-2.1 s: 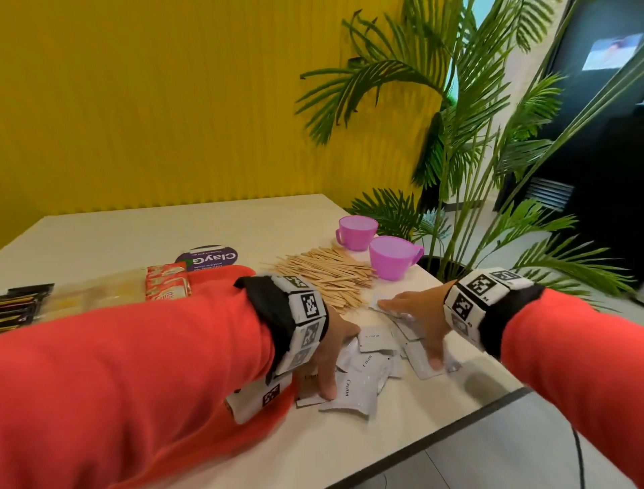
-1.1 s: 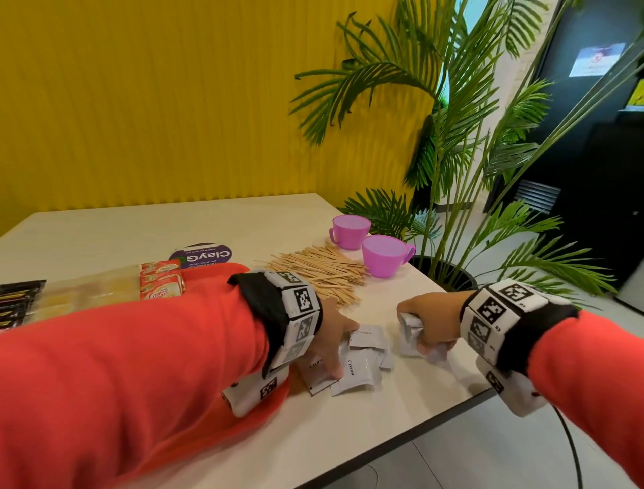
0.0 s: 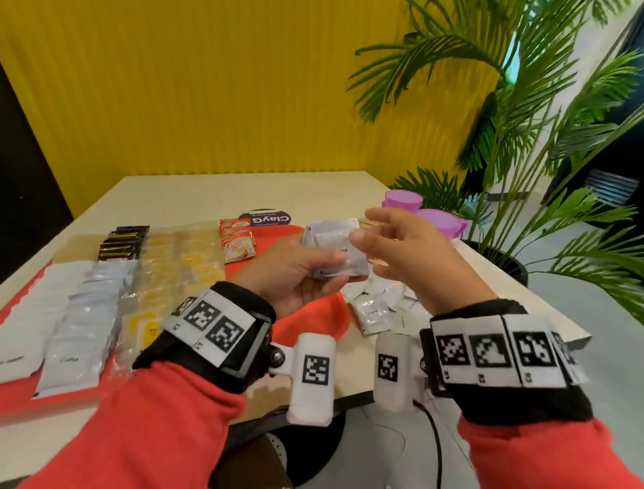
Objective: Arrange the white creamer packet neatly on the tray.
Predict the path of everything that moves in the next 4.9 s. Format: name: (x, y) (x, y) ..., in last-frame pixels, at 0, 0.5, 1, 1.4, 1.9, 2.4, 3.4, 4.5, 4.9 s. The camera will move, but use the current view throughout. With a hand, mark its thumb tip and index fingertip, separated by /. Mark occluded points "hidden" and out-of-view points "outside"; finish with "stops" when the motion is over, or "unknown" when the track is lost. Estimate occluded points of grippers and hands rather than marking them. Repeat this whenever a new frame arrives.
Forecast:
stack of white creamer packets: (335, 247) (339, 273) (340, 273) (338, 272) (330, 271) (337, 274) (327, 271) (336, 256) (333, 268)
left hand: (349, 257)/(361, 235) (345, 287)/(358, 268) (339, 291)/(347, 272) (339, 293)/(333, 266) (330, 279)/(324, 259) (317, 267)/(320, 246) (323, 250)/(331, 259) (311, 271)/(305, 244) (317, 253)/(325, 258)
right hand: (341, 232)/(355, 209) (349, 267)/(360, 267) (351, 270)/(346, 259) (346, 267)/(339, 255) (346, 275)/(338, 260) (359, 266)/(346, 257) (361, 268)/(351, 263) (366, 251)/(358, 237) (347, 261)/(343, 250)

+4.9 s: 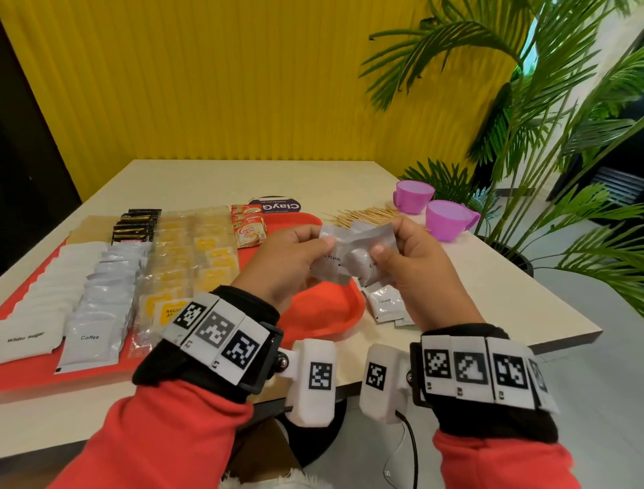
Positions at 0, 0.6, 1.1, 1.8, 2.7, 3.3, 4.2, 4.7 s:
stack of white creamer packets: (352, 253) (339, 238) (320, 240) (321, 246) (314, 248) (310, 248) (322, 260) (314, 247)
white creamer packet: hidden hidden (433, 284) (436, 266) (315, 263) hidden hidden hidden
white creamer packet: hidden hidden hidden hidden hidden (402, 296) (347, 259) hidden
left hand: (336, 239)/(345, 244) (350, 258)/(361, 225) (332, 249)/(329, 229) (326, 256)/(323, 246) (321, 239)/(332, 239) (315, 256)/(312, 250) (332, 227)/(344, 232) (327, 245)/(329, 239)
right hand: (365, 247)/(363, 236) (349, 244)/(347, 196) (394, 239)/(379, 194) (452, 255)/(448, 265) (336, 264)/(323, 263) (395, 329)/(381, 277) (362, 246)/(351, 240) (389, 285)/(383, 270)

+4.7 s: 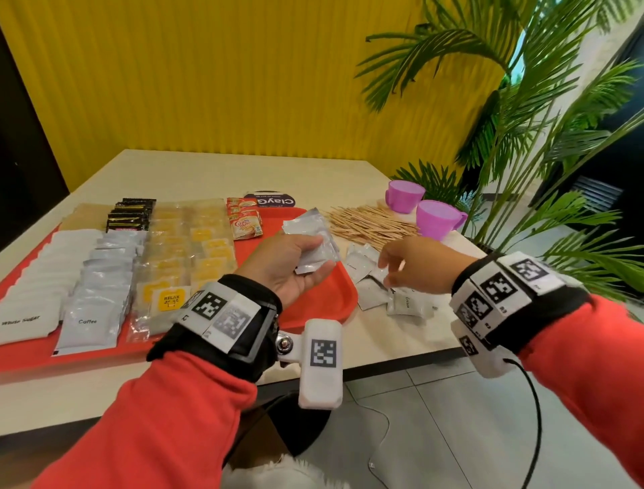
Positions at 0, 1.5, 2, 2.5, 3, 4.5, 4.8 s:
stack of white creamer packets: (312, 239) (307, 253) (294, 240) (297, 241) (309, 252) (280, 238) (282, 242)
white creamer packet: (371, 292) (313, 261) hidden hidden hidden hidden hidden
white creamer packet: (408, 303) (408, 303) (408, 303) (401, 307) (361, 234) hidden hidden
white creamer packet: hidden hidden hidden hidden hidden (359, 237) (319, 246)
left hand: (324, 238)/(327, 232) (301, 209)/(327, 231) (313, 241)/(304, 234) (308, 239)/(305, 236) (320, 223)/(321, 236) (294, 220)/(289, 224) (290, 208)/(299, 223)
right hand: (381, 278)/(376, 264) (310, 223)/(306, 222) (366, 229)/(354, 225) (408, 317)/(396, 307) (382, 229)/(371, 230) (363, 227)/(368, 224) (313, 227)/(310, 227)

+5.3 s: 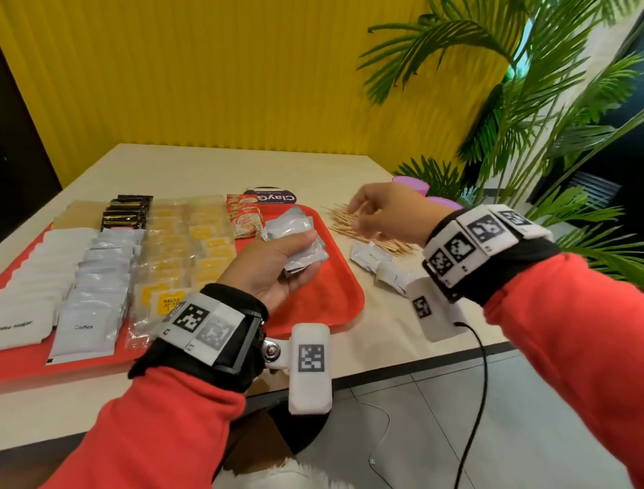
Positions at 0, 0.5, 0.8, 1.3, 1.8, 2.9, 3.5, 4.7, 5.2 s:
stack of white creamer packets: (296, 239) (307, 245) (308, 245) (302, 255) (281, 246) (284, 242) (296, 251) (310, 275) (302, 261)
white creamer packet: hidden (426, 289) (431, 266) (330, 236) (308, 244) hidden hidden hidden hidden
white creamer packet: hidden hidden (433, 288) hidden hidden (336, 224) hidden hidden hidden
left hand: (317, 232)/(312, 227) (329, 238)/(324, 236) (331, 241)/(326, 238) (311, 217)/(328, 237) (294, 240)/(293, 234) (295, 239)/(292, 234) (315, 277)/(309, 250) (293, 295)/(287, 228) (278, 254)/(292, 236)
right hand: (349, 223)/(349, 217) (429, 297)/(436, 280) (439, 279)/(449, 272) (347, 233)/(341, 231) (314, 246)/(304, 242) (344, 211)/(322, 208) (289, 251)/(286, 255) (305, 312)/(305, 263) (309, 287)/(284, 254)

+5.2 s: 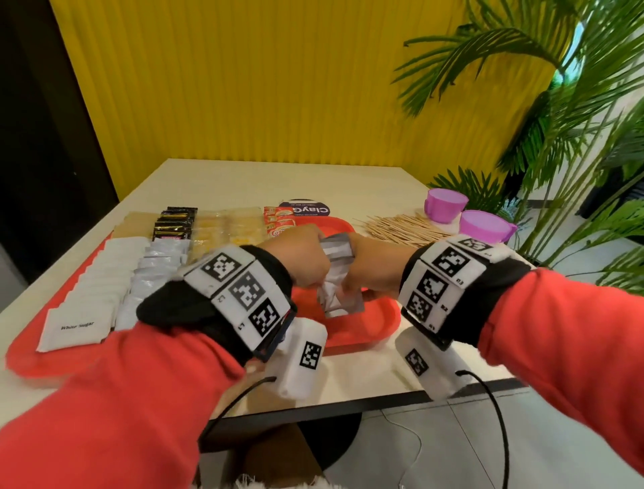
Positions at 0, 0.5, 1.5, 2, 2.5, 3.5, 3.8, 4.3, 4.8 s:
stack of white creamer packets: (337, 274) (303, 245) (293, 261) (298, 268) (298, 268) (297, 274) stops
left hand: (314, 268)/(328, 250) (289, 241)/(285, 232) (286, 263)/(282, 232) (289, 274)/(284, 219) (297, 283)/(287, 223) (302, 267)/(285, 227) (297, 283)/(291, 229) (292, 282)/(280, 238) (297, 282)/(283, 258)
right hand: (345, 302)/(319, 266) (312, 265)/(318, 250) (286, 281)/(287, 269) (291, 272)/(293, 268) (300, 204)/(293, 241) (295, 184)/(297, 220) (291, 192)/(297, 225) (302, 206)/(297, 251) (302, 195)/(308, 233)

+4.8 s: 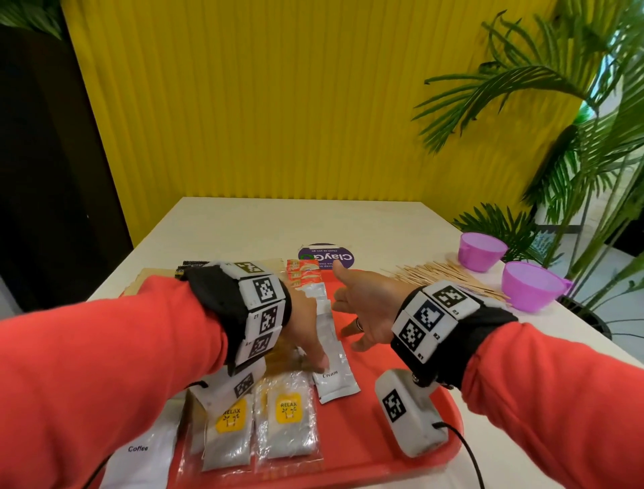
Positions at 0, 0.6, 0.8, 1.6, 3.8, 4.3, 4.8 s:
stack of white creamer packets: (328, 346) (326, 348) (325, 349) (323, 349) hidden (342, 392) (342, 392)
white creamer packet: hidden hidden hidden hidden (453, 331) (418, 282) (328, 372)
small bunch of white creamer packets: hidden hidden hidden hidden (523, 359) (453, 307) (419, 291)
left hand: (329, 361)/(309, 323) (313, 345)/(308, 306) (315, 338)/(307, 305) (308, 325)/(306, 307) (444, 341)/(427, 327) (406, 296)/(412, 290) (333, 358)/(337, 354)
right hand: (333, 257)/(336, 293) (335, 277)/(347, 323) (337, 307)/(351, 338) (325, 384)/(348, 378) (516, 365)/(542, 353) (450, 319)/(448, 312) (414, 297)/(414, 292)

